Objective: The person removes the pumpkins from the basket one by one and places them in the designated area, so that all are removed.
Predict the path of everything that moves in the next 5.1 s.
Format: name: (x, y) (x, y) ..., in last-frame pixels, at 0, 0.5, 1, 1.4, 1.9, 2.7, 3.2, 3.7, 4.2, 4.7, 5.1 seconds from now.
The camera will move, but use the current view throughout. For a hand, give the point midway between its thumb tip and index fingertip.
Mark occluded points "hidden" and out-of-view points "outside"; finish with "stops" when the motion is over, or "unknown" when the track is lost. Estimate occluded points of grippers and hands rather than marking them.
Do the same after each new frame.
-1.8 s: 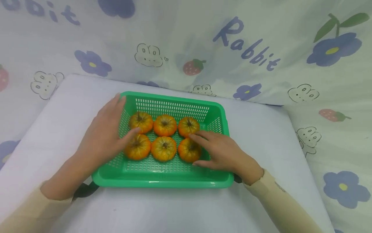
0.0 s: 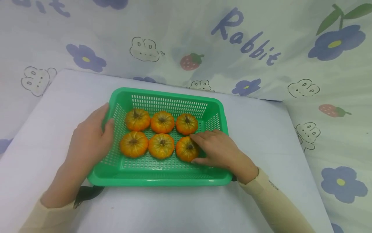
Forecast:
small orange pumpkin: (187, 149) (188, 151) (187, 149) (187, 148) (187, 145) (207, 137) (219, 131) (234, 122) (239, 119) (237, 119) (235, 119)
left hand: (102, 110) (100, 110) (100, 111) (100, 113) (100, 120) stops
right hand: (188, 150) (187, 152) (186, 151) (186, 150) (188, 147) (208, 140) (221, 135) (235, 125) (241, 121) (239, 120) (237, 120)

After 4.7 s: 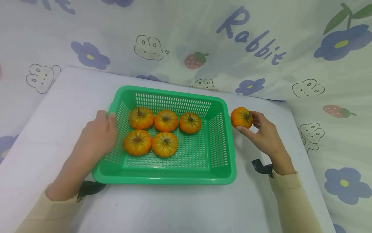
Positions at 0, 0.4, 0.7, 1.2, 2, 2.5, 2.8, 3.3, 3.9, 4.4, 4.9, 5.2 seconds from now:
small orange pumpkin: (242, 118) (239, 119) (236, 121) (235, 123) (233, 120) stops
right hand: (243, 120) (240, 119) (237, 122) (235, 123) (245, 112) (216, 110) (196, 114) (188, 122) (188, 125) stops

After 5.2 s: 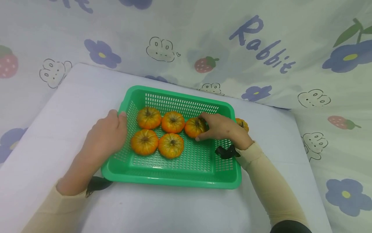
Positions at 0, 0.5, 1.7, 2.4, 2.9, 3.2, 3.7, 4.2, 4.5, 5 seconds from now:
small orange pumpkin: (195, 128) (195, 129) (195, 129) (195, 129) (195, 128) (195, 125) (196, 120) (200, 116) (211, 115) (233, 120)
right hand: (194, 129) (194, 130) (194, 130) (194, 128) (194, 128) (194, 123) (194, 119) (199, 116) (211, 116) (235, 122)

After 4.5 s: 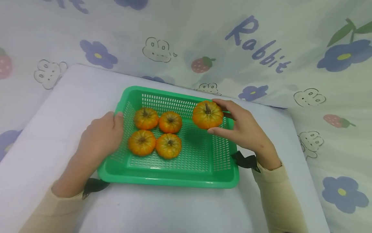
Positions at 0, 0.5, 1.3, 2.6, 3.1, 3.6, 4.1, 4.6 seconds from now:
small orange pumpkin: (208, 115) (230, 119) (259, 126) (258, 129) (255, 131) (253, 132) (251, 131) (251, 131)
right hand: (208, 116) (232, 121) (258, 128) (259, 130) (255, 132) (254, 133) (255, 134) (262, 128)

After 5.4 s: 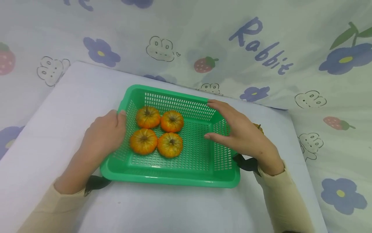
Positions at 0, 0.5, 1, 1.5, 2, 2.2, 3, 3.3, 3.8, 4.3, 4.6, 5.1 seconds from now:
right hand: (204, 121) (175, 133) (167, 144) (167, 148) (167, 149) (167, 150) (168, 150) (169, 150) (169, 150) (169, 149) (169, 147) (171, 144)

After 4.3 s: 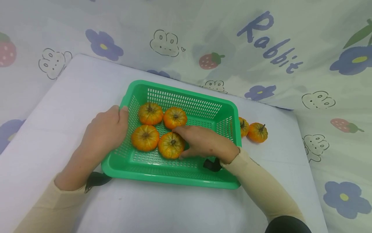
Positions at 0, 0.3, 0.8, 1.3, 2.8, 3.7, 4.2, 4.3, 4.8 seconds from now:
small yellow-orange pumpkin: (171, 146) (171, 144) (172, 141) (173, 139) (236, 137) (275, 140) (286, 138) stops
right hand: (171, 147) (172, 145) (173, 142) (174, 140) (237, 141) (277, 145) (288, 143) stops

